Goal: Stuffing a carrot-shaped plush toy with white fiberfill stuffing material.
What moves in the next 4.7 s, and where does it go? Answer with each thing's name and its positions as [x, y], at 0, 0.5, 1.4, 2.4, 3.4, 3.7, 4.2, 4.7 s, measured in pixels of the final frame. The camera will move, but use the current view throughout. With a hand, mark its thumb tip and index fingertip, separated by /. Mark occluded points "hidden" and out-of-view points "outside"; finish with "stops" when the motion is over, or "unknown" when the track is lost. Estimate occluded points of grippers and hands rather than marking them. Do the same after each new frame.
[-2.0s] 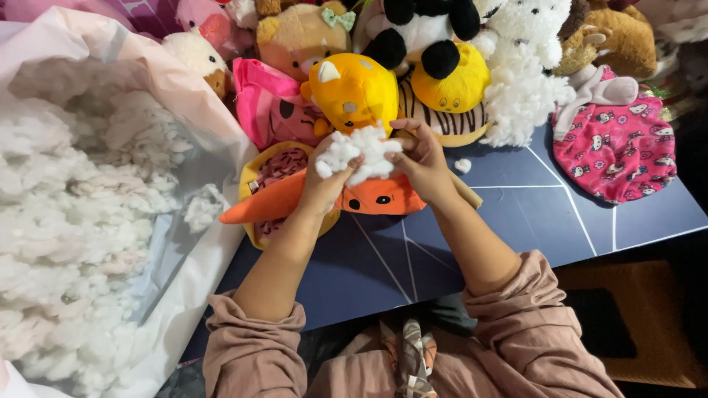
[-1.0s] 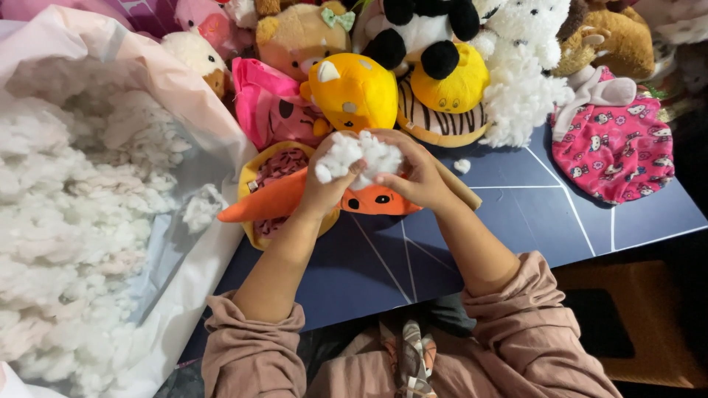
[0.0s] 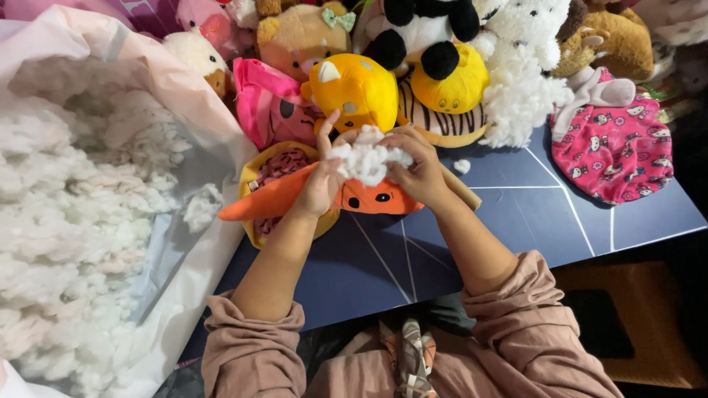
handful of white fiberfill: [368, 157] [365, 180] [389, 142] [357, 174] [365, 169] [361, 174] [368, 160] [374, 157]
left hand: [345, 157]/[339, 110] [339, 151]/[326, 122] [345, 152]/[347, 135] [344, 170]/[352, 156] [343, 170]/[355, 161] [348, 166]/[357, 159] [341, 152]/[349, 150] [349, 158]/[353, 151]
right hand: [384, 157]/[379, 145] [363, 186]/[359, 176] [407, 138]/[404, 124] [370, 176]/[366, 162] [363, 182]/[347, 170] [358, 176]/[352, 174] [342, 194]/[341, 177] [346, 231]/[340, 178]

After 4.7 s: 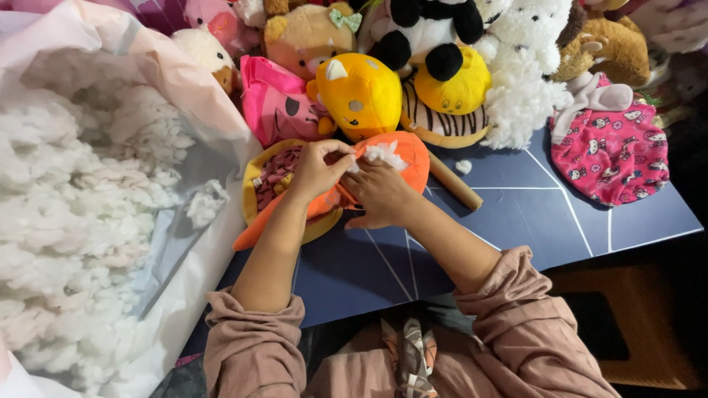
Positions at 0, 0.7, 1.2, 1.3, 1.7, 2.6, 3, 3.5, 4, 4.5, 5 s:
handful of white fiberfill: [377, 157] [376, 160] [367, 157] [375, 152] [378, 152] [370, 151] [355, 171] [368, 174] [372, 173] [375, 183] [380, 195]
left hand: [353, 157]/[357, 150] [348, 153]/[352, 148] [349, 151]/[354, 147] [347, 153]/[353, 149] [348, 150]/[350, 144] [347, 149]/[348, 148] [350, 153]/[353, 148] [369, 163]/[372, 165] [353, 163]/[359, 131] [355, 168]/[358, 166] [348, 165]/[356, 180]
right hand: [348, 229]/[343, 177] [335, 206]/[337, 179] [335, 197]/[339, 169] [338, 196]/[335, 164] [338, 193]/[339, 167] [344, 195]/[346, 179] [343, 197]/[344, 166] [353, 190]/[384, 168] [379, 179]/[375, 157] [382, 162]/[397, 143] [401, 168]/[390, 140]

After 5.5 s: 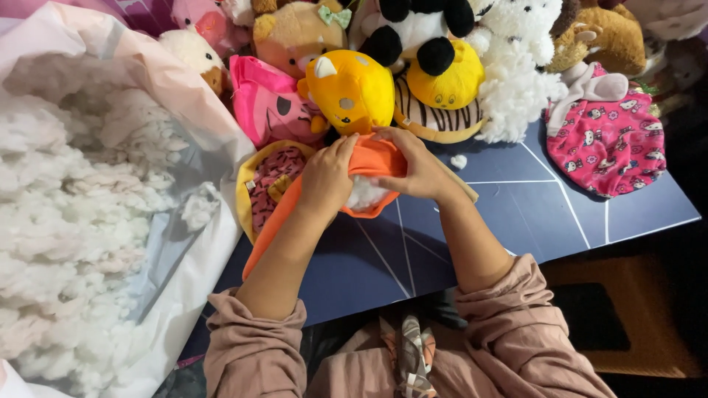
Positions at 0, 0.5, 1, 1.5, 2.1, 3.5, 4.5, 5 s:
handful of white fiberfill: [366, 192] [379, 191] [369, 188] [368, 186] [361, 185] [371, 174] hidden hidden
left hand: [344, 172]/[357, 133] [367, 177]/[373, 139] [344, 165]/[361, 143] [352, 172]/[360, 153] [345, 162]/[347, 168] [332, 150]/[342, 130] [392, 187]/[385, 176] [351, 147]/[350, 125]
right hand: [372, 182]/[374, 136] [385, 163]/[389, 128] [374, 166]/[397, 143] [389, 162]/[391, 138] [380, 160]/[386, 143] [322, 204]/[325, 170] [349, 203]/[349, 180] [348, 210]/[343, 177]

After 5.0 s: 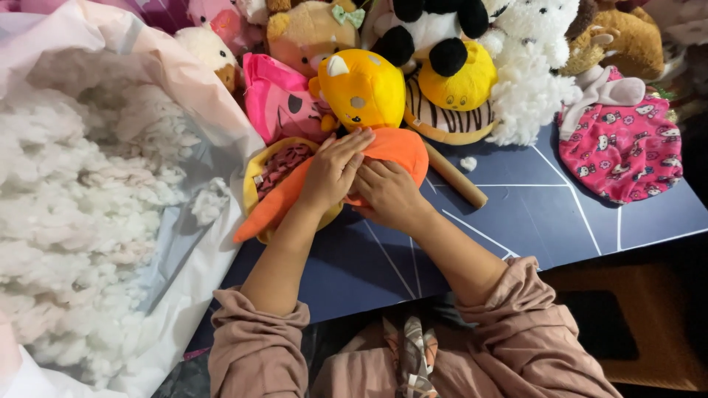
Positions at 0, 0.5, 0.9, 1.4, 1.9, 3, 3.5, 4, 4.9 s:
left hand: [362, 147]/[361, 125] [388, 174]/[389, 164] [392, 177]/[391, 167] [355, 202]/[354, 137] [347, 184]/[348, 140] [339, 173]/[330, 173] [343, 169]/[337, 163] [334, 175]/[332, 172] [355, 185]/[341, 145]
right hand: [356, 210]/[353, 177] [371, 208]/[380, 183] [360, 203]/[374, 177] [357, 200]/[373, 168] [342, 200]/[342, 172] [369, 184]/[370, 182] [362, 178]/[371, 179] [373, 191]/[378, 169] [387, 159]/[384, 157]

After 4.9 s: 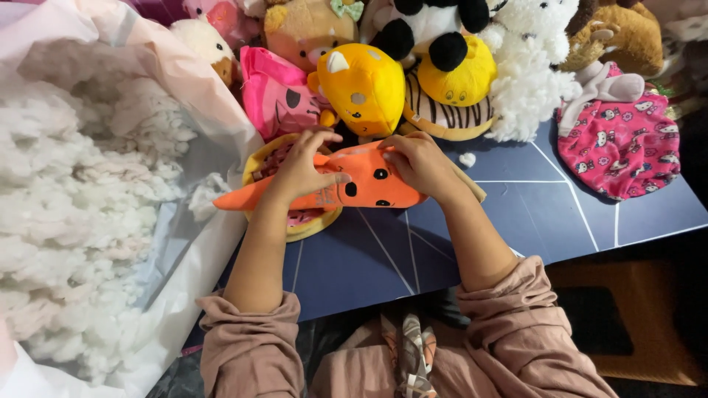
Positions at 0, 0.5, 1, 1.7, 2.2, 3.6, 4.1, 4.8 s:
left hand: [353, 181]/[339, 140] [352, 201]/[337, 157] [344, 206]/[326, 161] [341, 195]/[334, 159] [339, 194]/[331, 160] [343, 197]/[330, 164] [338, 197]/[332, 179] [340, 195]/[327, 174]
right hand: [386, 154]/[383, 152] [350, 202]/[348, 174] [348, 201]/[339, 182] [340, 201]/[335, 178] [469, 163]/[459, 148] [342, 176]/[334, 173] [341, 172]/[341, 169] [336, 193]/[337, 181]

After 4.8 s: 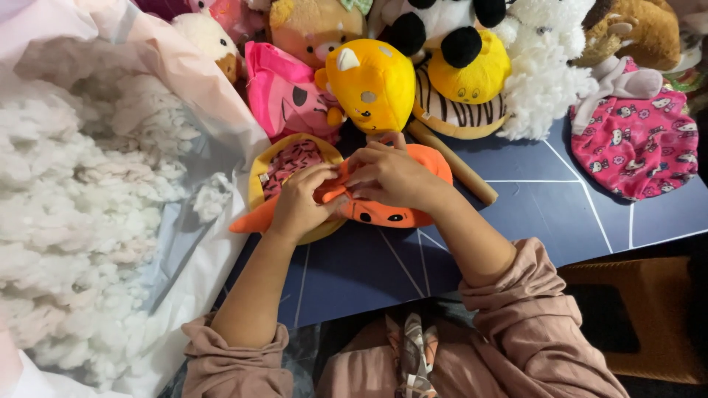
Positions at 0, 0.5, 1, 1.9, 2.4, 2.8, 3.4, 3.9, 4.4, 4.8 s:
orange carrot plush toy: [356, 196] [355, 196] [355, 191] [358, 191] [360, 191] [359, 188] [360, 181] [352, 187] [343, 183] [346, 199]
left hand: [351, 198]/[337, 176] [344, 188]/[341, 180] [340, 186]/[342, 184] [350, 193]/[352, 192] [349, 188]/[341, 185] [350, 183]/[337, 182] [346, 171]/[333, 168] [339, 172]/[321, 169] [332, 161]/[315, 167] [338, 182]/[320, 173]
right hand: [348, 197]/[349, 185] [376, 177]/[369, 165] [363, 234]/[365, 182] [385, 221]/[407, 177] [408, 230]/[393, 175] [413, 223]/[425, 172] [409, 202]/[409, 152] [409, 154]/[415, 140] [385, 142]/[388, 146] [394, 166]/[396, 163]

